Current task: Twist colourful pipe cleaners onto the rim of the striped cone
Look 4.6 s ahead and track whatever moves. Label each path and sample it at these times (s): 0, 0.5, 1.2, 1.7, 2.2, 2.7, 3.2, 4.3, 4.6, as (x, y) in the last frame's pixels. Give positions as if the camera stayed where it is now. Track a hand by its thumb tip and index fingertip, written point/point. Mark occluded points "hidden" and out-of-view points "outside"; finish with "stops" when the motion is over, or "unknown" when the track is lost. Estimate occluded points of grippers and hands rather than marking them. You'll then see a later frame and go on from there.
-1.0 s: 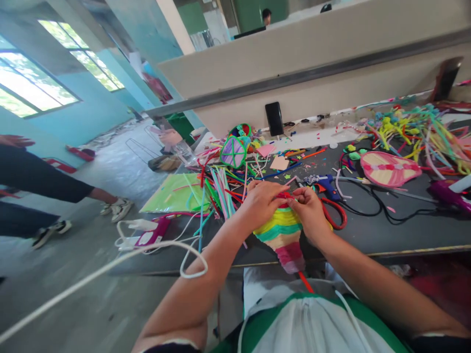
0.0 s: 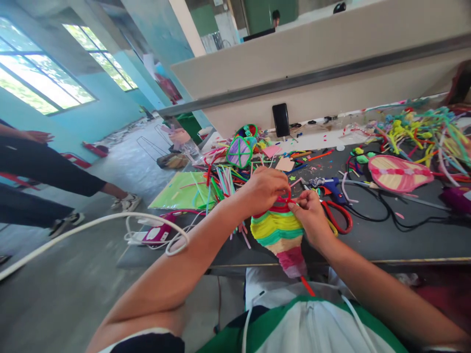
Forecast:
striped pipe-cleaner cone: (280, 233) (282, 235) (283, 233) (283, 236) (285, 237) (285, 234) (288, 222) (291, 223) (293, 223)
red pipe cleaner: (288, 197) (291, 202) (286, 200) (287, 204) (288, 205) (287, 200) (257, 193) (261, 182) (263, 180)
left hand: (286, 191)/(291, 194) (287, 201)/(288, 202) (285, 198)/(280, 204) (282, 198)/(285, 200) (280, 201)/(281, 207) (285, 201)/(287, 197) (258, 199)/(261, 196) (271, 186)/(272, 180) (262, 178)/(265, 177)

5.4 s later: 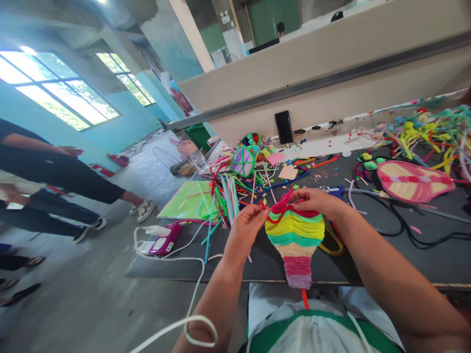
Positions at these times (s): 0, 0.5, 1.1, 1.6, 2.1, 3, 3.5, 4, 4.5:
striped pipe-cleaner cone: (295, 238) (296, 240) (303, 242) (305, 241) (299, 243) (297, 255) (292, 261) (294, 260) (294, 257)
red pipe cleaner: (266, 209) (264, 209) (260, 210) (275, 231) (266, 206) (261, 215) (257, 210) stops
left hand: (269, 210)/(269, 212) (267, 209)/(271, 207) (261, 213)/(266, 214) (275, 237)/(281, 231) (286, 218)/(287, 209) (282, 230)/(283, 214) (259, 214)/(265, 211) (253, 208)/(256, 206) (255, 213)/(261, 211)
right hand: (293, 208)/(288, 202) (292, 202)/(283, 194) (298, 191)/(289, 199) (299, 192)/(292, 199) (300, 191)/(287, 182) (280, 208)/(281, 211) (276, 217)/(280, 217) (277, 219)/(281, 220) (284, 223)/(279, 217)

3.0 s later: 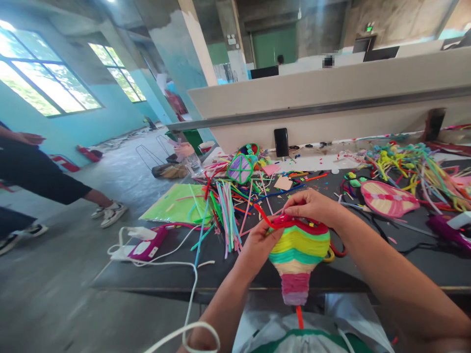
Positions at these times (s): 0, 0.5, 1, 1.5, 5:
red pipe cleaner: (265, 218) (267, 209) (262, 210) (262, 213) (282, 223)
left hand: (285, 232)/(284, 218) (270, 213)/(274, 211) (263, 208)/(264, 207) (264, 213)/(267, 213) (277, 223)/(277, 222)
right hand: (284, 212)/(283, 215) (282, 218)/(283, 220) (283, 219)/(285, 222) (287, 225)/(283, 220) unknown

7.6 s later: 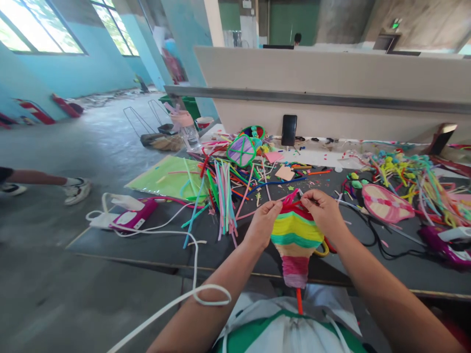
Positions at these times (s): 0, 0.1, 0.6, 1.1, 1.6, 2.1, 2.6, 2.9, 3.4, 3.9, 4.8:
striped pipe-cleaner cone: (296, 236) (296, 236) (299, 238) (304, 236) (307, 240) (297, 228) (292, 234) (304, 190) (276, 179) (282, 185) (318, 286)
red pipe cleaner: (287, 206) (287, 206) (290, 205) (293, 207) (297, 209) (284, 196) (282, 199) (313, 162) (264, 186) (272, 193) (338, 258)
left hand: (285, 204)/(285, 209) (285, 204)/(285, 209) (288, 203)/(287, 207) (293, 205)/(294, 211) (294, 208)/(293, 215) (280, 197)/(280, 199) (278, 196)/(278, 200) (283, 204)/(277, 183) (263, 209)/(258, 185) (265, 215)/(264, 192) (315, 252)/(320, 237)
right hand: (303, 200)/(302, 204) (302, 200)/(302, 204) (296, 197)/(289, 199) (292, 207)/(300, 207) (299, 212)/(300, 215) (313, 182)/(302, 198) (302, 209)/(295, 208) (326, 182)/(320, 177) (300, 228)/(299, 195) (317, 202)/(324, 155) (341, 277)/(336, 229)

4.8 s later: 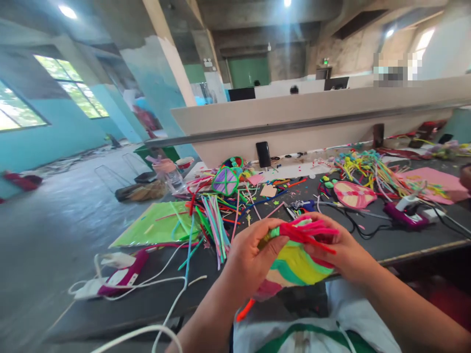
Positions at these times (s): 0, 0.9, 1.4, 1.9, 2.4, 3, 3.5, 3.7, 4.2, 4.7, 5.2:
striped pipe-cleaner cone: (293, 261) (282, 323) (284, 309) (293, 294) (295, 281) (291, 290) (284, 299) (283, 304) (288, 314) (298, 338) (269, 273)
red pipe cleaner: (302, 237) (279, 283) (281, 278) (289, 266) (294, 257) (294, 266) (287, 273) (287, 280) (291, 293) (307, 329) (263, 246)
left hand: (285, 238)/(288, 227) (273, 289)/(275, 277) (274, 286)/(276, 277) (281, 268)/(285, 265) (285, 255)/(287, 260) (283, 262)/(286, 266) (277, 272)/(281, 275) (277, 282)/(282, 285) (279, 299)/(285, 304) (291, 320)/(297, 329) (257, 255)/(259, 251)
right hand: (305, 248)/(299, 219) (288, 282)/(287, 278) (287, 278)/(289, 282) (294, 264)/(297, 269) (299, 253)/(298, 259) (298, 263)/(296, 269) (295, 265)/(292, 276) (289, 275)/(294, 287) (299, 282)/(306, 293) (301, 301)/(296, 306) (283, 256)/(277, 247)

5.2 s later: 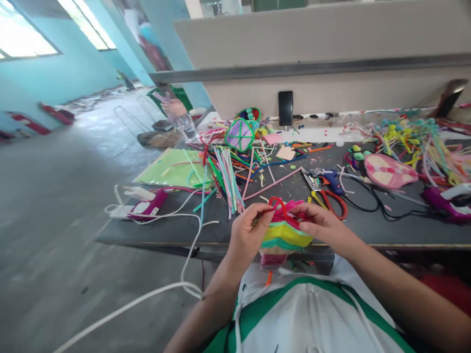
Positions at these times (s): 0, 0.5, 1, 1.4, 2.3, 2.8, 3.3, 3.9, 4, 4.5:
striped pipe-cleaner cone: (282, 234) (274, 233) (275, 233) (271, 232) (269, 233) (268, 233) (265, 236) (256, 233) stops
red pipe cleaner: (278, 207) (270, 208) (267, 212) (265, 213) (264, 213) (263, 213) (264, 214) (261, 207) stops
left hand: (271, 215)/(273, 211) (266, 215)/(268, 212) (268, 224)/(263, 219) (265, 222)/(263, 219) (261, 217)/(264, 222) (260, 221)/(264, 227) (261, 221)/(266, 225) (240, 213)/(248, 212) (241, 214)/(248, 213) (255, 215)/(257, 211)
right hand: (300, 221)/(293, 211) (277, 223)/(273, 218) (279, 218)/(274, 210) (277, 215)/(272, 214) (274, 217)/(269, 214) (277, 223)/(269, 208) (276, 229)/(263, 217) (272, 217)/(267, 219) (270, 216)/(266, 218) (268, 213)/(263, 215)

